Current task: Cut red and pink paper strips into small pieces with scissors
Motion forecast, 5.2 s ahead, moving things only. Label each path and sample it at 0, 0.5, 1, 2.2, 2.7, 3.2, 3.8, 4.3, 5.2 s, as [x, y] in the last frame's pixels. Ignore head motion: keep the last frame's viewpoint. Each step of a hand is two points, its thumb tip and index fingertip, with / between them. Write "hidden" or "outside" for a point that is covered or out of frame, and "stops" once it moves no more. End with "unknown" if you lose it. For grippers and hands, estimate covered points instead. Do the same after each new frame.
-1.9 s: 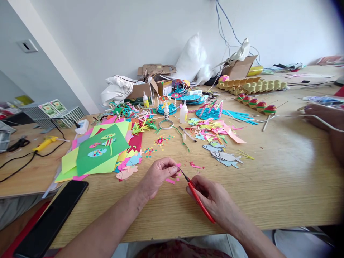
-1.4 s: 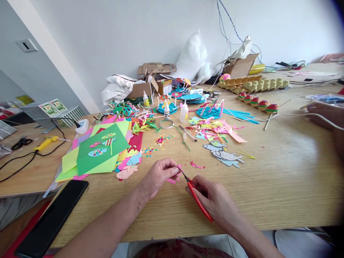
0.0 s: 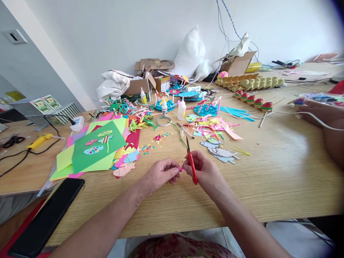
red-handled scissors: [191, 161] [193, 177] [190, 185] [192, 165] [184, 164] [187, 161] [191, 177] [188, 185] [194, 185]
small pink paper piece: [181, 169] [175, 163] [175, 162] [177, 166] [178, 170] [178, 167] [175, 164] [174, 162] [181, 162]
left hand: [182, 169]/[180, 173] [177, 162]/[176, 167] [176, 161]/[175, 165] [179, 166]/[178, 170] [180, 170]/[179, 174] [181, 168]/[179, 172] [177, 163]/[176, 167] [176, 161]/[175, 165] [183, 161]/[182, 166]
right hand: [181, 167]/[186, 161] [185, 171]/[189, 178] [184, 179]/[189, 188] [182, 170]/[186, 166] [180, 170]/[182, 165] [178, 168]/[184, 163] [183, 173]/[186, 177] [185, 179]/[189, 187] [191, 180]/[196, 188]

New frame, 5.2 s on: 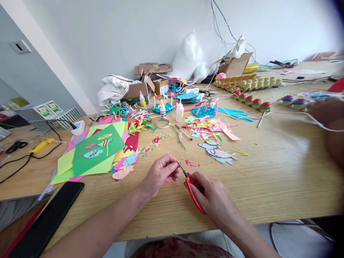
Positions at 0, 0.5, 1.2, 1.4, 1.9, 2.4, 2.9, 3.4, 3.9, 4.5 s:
red-handled scissors: [191, 187] [207, 183] [213, 176] stops
small pink paper piece: [178, 164] [185, 162] hidden hidden hidden hidden hidden hidden hidden hidden
left hand: [179, 163]/[178, 168] [187, 161]/[185, 164] [190, 171]/[189, 171] [188, 169]/[187, 171] [173, 167]/[174, 169] [175, 169]/[175, 170] [178, 170]/[178, 173] [176, 170]/[176, 172] [180, 172]/[181, 174] [180, 171]/[182, 175]
right hand: [188, 182]/[193, 190] [200, 175]/[204, 187] [206, 173]/[210, 180] stops

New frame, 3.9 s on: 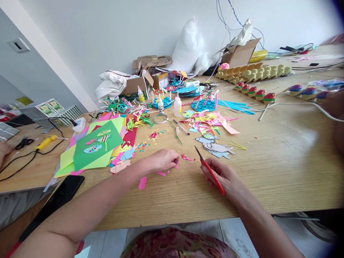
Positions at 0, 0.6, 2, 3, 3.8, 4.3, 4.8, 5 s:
red-handled scissors: [209, 169] [208, 169] [204, 175] [195, 186] [188, 165] [185, 161] [190, 159] [189, 172]
short pink paper strip: [162, 174] [162, 174] [162, 174] [161, 173] [174, 168] [176, 165] [178, 161] [174, 161]
left hand: [175, 165]/[176, 168] [175, 165]/[177, 168] [168, 166]/[168, 168] [163, 173]/[159, 172] [170, 166]/[169, 171] [175, 163]/[178, 166] [180, 163]/[179, 165] [175, 161]/[176, 164]
right hand: [201, 166]/[204, 173] [201, 166]/[204, 173] [197, 172]/[202, 178] [191, 182]/[198, 189] [179, 171]/[183, 165] [178, 165]/[181, 162] [178, 161]/[186, 158] [181, 168]/[185, 173]

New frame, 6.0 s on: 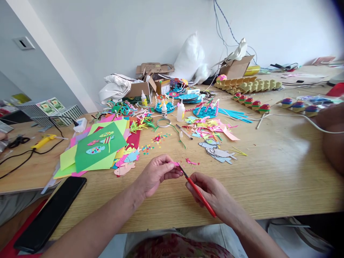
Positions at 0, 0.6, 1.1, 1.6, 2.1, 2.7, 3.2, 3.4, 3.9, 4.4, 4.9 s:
red-handled scissors: [196, 190] [192, 190] [189, 168] [189, 166] [190, 176] [193, 194] [192, 192] [191, 191] [189, 171] [188, 166] [194, 188]
short pink paper strip: [175, 164] [174, 168] [176, 171] [178, 173] [175, 170] [176, 172] [176, 172] [175, 172] [176, 174] [178, 174] [174, 165]
left hand: [177, 164]/[176, 168] [173, 167]/[173, 171] [177, 170]/[178, 175] [180, 176]/[181, 180] [178, 171]/[176, 176] [178, 169]/[178, 173] [178, 170]/[178, 173] [177, 170]/[176, 174] [178, 175]/[178, 176] [179, 175]/[179, 176] [175, 164]/[175, 168]
right hand: [185, 182]/[191, 192] [184, 184]/[192, 195] [177, 174]/[183, 168] [178, 171]/[185, 166] [183, 172]/[187, 178] [185, 184]/[190, 195] [186, 185]/[191, 196] [186, 186]/[191, 197] [182, 177]/[185, 173] [179, 171]/[183, 168] [190, 184]/[195, 192]

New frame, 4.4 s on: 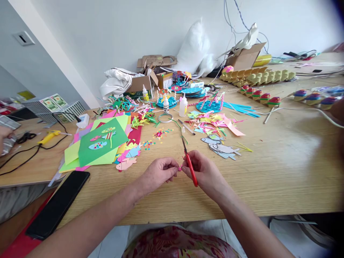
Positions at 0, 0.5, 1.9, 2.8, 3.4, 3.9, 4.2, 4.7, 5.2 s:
red-handled scissors: [189, 162] [195, 184] [192, 187] [187, 162] [195, 185] [193, 186] [193, 186] [193, 186] [183, 166]
short pink paper strip: [179, 169] [175, 161] [171, 164] [178, 169] [174, 164] [175, 164] [176, 164] [175, 167] [178, 171]
left hand: [180, 170]/[180, 171] [176, 160]/[176, 164] [173, 167]/[172, 168] [182, 170]/[180, 174] [176, 165]/[175, 169] [177, 167]/[177, 171] [178, 167]/[178, 171] [178, 167]/[178, 172] [181, 175]/[181, 178]
right hand: [180, 166]/[185, 164] [191, 180]/[196, 187] [187, 180]/[191, 189] [180, 168]/[184, 164] [189, 179]/[194, 188] [188, 180]/[193, 189] [189, 181]/[194, 190] [188, 179]/[194, 188] [181, 169]/[182, 168]

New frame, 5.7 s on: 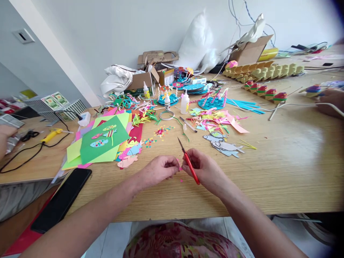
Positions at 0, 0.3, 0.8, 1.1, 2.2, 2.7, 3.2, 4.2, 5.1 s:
red-handled scissors: [189, 162] [192, 157] [198, 182] [195, 183] [204, 176] [216, 179] [229, 171] [225, 167] [224, 165]
short pink paper strip: [180, 168] [181, 165] [176, 160] [177, 160] hidden hidden hidden hidden hidden
left hand: [179, 170]/[180, 172] [182, 166]/[181, 170] [177, 161]/[176, 165] [178, 161]/[179, 164] [169, 160]/[171, 164] [170, 150]/[170, 153] [168, 147]/[170, 148] [192, 157]/[189, 158] [192, 157]/[189, 156]
right hand: [182, 166]/[185, 164] [181, 162]/[187, 158] [190, 175]/[197, 183] [189, 177]/[193, 185] [200, 172]/[207, 179] [212, 176]/[216, 182] [219, 166]/[220, 174] [222, 162]/[222, 169] [221, 162]/[222, 169]

